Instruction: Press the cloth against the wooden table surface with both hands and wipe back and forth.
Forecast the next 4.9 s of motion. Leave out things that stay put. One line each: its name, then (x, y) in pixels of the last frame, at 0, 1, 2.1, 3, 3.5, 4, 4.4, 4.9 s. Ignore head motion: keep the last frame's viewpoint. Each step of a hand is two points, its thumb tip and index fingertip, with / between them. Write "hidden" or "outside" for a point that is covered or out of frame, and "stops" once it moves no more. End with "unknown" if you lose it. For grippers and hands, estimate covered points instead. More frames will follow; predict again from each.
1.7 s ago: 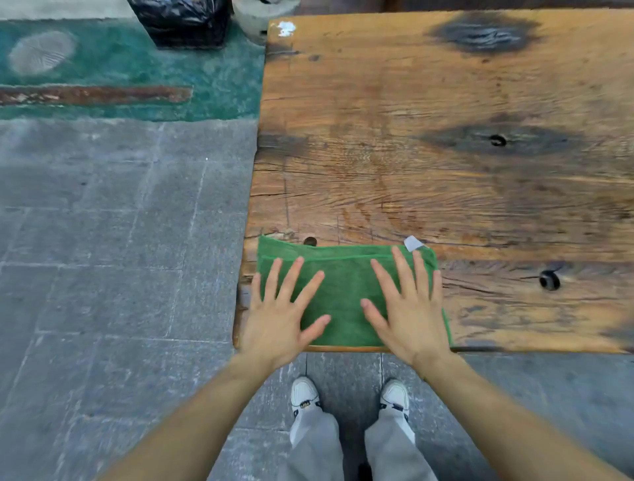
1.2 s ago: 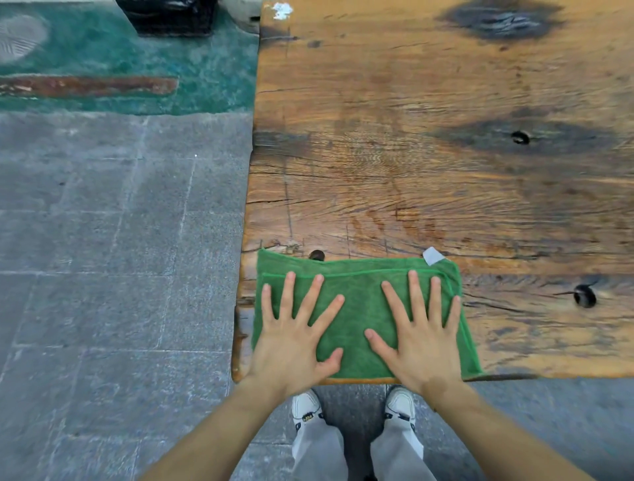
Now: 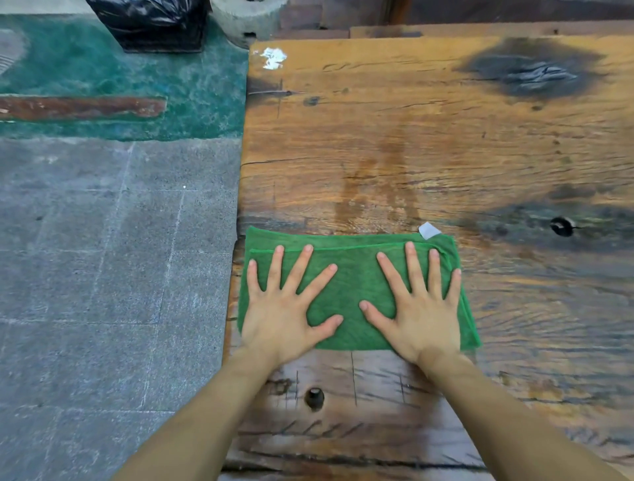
green cloth with white tag: (354, 293) (347, 117) (358, 108) (402, 276) (441, 429) outside (468, 450) (476, 325)
left hand: (338, 311)/(330, 260) (333, 125)/(326, 90) (346, 124)/(334, 90) (392, 306)/(376, 255) (423, 465)/(408, 395) outside/(421, 442) (458, 467)/(439, 398) (470, 340)/(449, 287)
right hand: (365, 297)/(385, 250) (354, 119)/(370, 85) (364, 116)/(376, 81) (414, 292)/(428, 242) (452, 450)/(469, 383) outside/(489, 433) (482, 446)/(499, 386) (489, 320)/(499, 270)

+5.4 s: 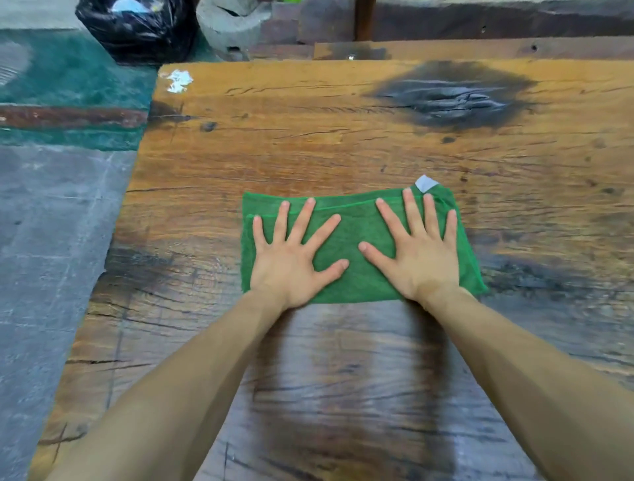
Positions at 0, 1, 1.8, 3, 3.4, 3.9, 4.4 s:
green cloth with white tag: (357, 247) (366, 112) (398, 241) outside outside (572, 480) (579, 333)
left hand: (345, 254)/(335, 207) (358, 118)/(345, 87) (392, 260)/(376, 214) outside outside outside/(539, 420) (577, 342)/(557, 281)
right hand: (365, 238)/(383, 194) (372, 105)/(387, 75) (409, 247)/(424, 200) outside outside (587, 478)/(608, 408) (594, 327)/(615, 275)

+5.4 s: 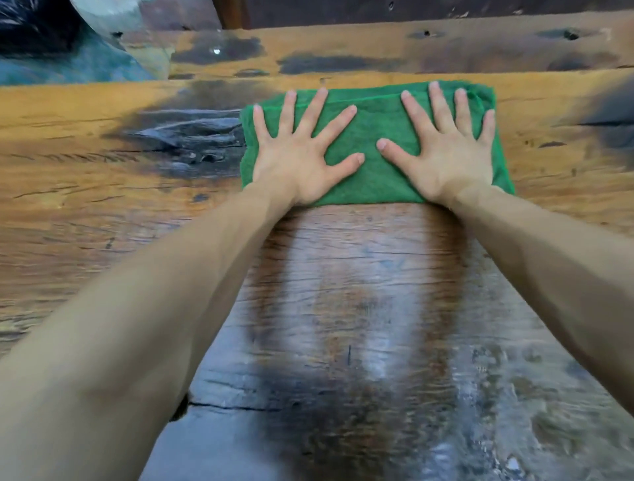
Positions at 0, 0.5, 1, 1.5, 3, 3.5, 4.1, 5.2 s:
green cloth with white tag: (372, 146) (382, 144) (395, 270) outside outside outside (501, 352) (517, 119)
left hand: (361, 152)/(350, 104) (374, 155)/(359, 107) (388, 297)/(371, 236) outside/(384, 462) outside outside (501, 375)/(474, 300) (518, 117)/(496, 74)
right hand: (383, 142)/(409, 96) (393, 145)/(416, 96) (411, 281)/(434, 217) outside/(465, 441) outside outside (526, 351)/(545, 280) (540, 105)/(551, 60)

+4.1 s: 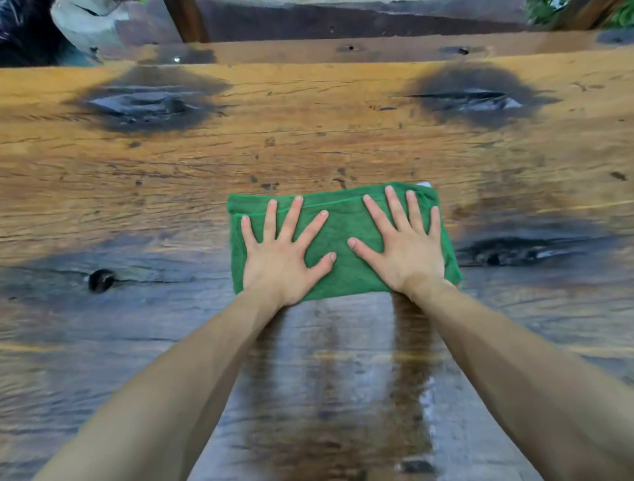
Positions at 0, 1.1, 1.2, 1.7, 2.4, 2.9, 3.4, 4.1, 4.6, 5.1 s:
green cloth with white tag: (340, 243) (370, 96) (370, 95) (385, 149) (432, 334) outside outside outside (562, 343) (528, 228)
left hand: (333, 253)/(322, 208) (364, 92)/(352, 64) (364, 94)/(351, 65) (382, 161)/(367, 126) (438, 355)/(414, 298) outside/(472, 463) outside outside/(546, 427) (568, 357)/(547, 302) (529, 231)/(510, 189)
right hand: (353, 239)/(371, 194) (380, 84)/(392, 56) (381, 86)/(393, 56) (401, 149)/(411, 113) (456, 341)/(464, 279) outside/(537, 440) outside (578, 465)/(602, 398) (575, 329)/(597, 280) (537, 213)/(557, 172)

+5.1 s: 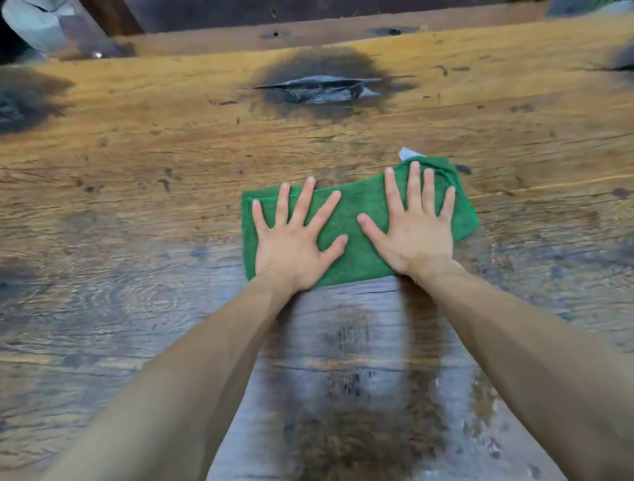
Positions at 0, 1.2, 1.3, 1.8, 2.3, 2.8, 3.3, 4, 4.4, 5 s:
green cloth with white tag: (355, 228) (375, 69) (389, 79) (442, 161) (471, 311) outside outside outside (540, 397) (519, 212)
left hand: (345, 231)/(333, 186) (369, 64)/(354, 33) (379, 77)/(365, 43) (435, 169)/(418, 128) (462, 326)/(445, 269) outside/(466, 453) outside outside/(499, 448) (532, 407)/(508, 342) (514, 213)/(493, 170)
right hand: (364, 211)/(393, 166) (385, 56)/(405, 24) (395, 66)/(415, 33) (449, 152)/(473, 114) (483, 306)/(508, 253) outside/(550, 429) outside outside/(590, 429) (553, 376)/(576, 318) (535, 195)/(555, 153)

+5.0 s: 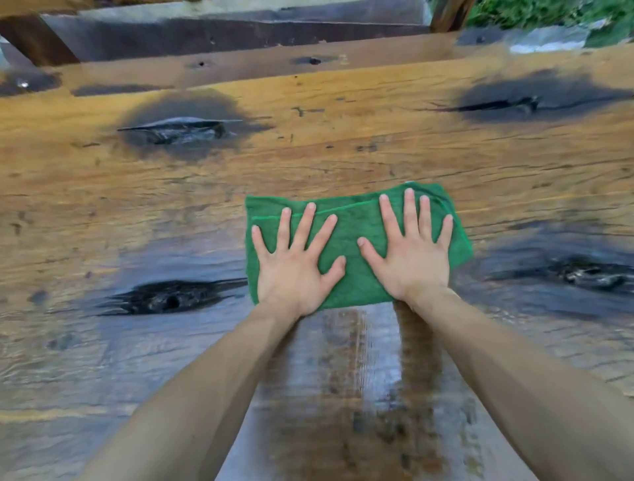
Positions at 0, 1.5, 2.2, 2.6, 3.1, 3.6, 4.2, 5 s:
green cloth with white tag: (353, 249) (382, 143) (425, 331) outside outside outside (488, 326) (472, 129)
left hand: (342, 252)/(330, 209) (374, 151)/(358, 118) (418, 357)/(394, 302) outside/(432, 452) outside outside (478, 331)/(456, 280) (466, 125)/(451, 94)
right hand: (364, 233)/(388, 192) (390, 137)/(404, 103) (437, 331)/(452, 278) outside/(502, 421) outside outside/(552, 465) (499, 307)/(515, 258) (482, 114)/(494, 83)

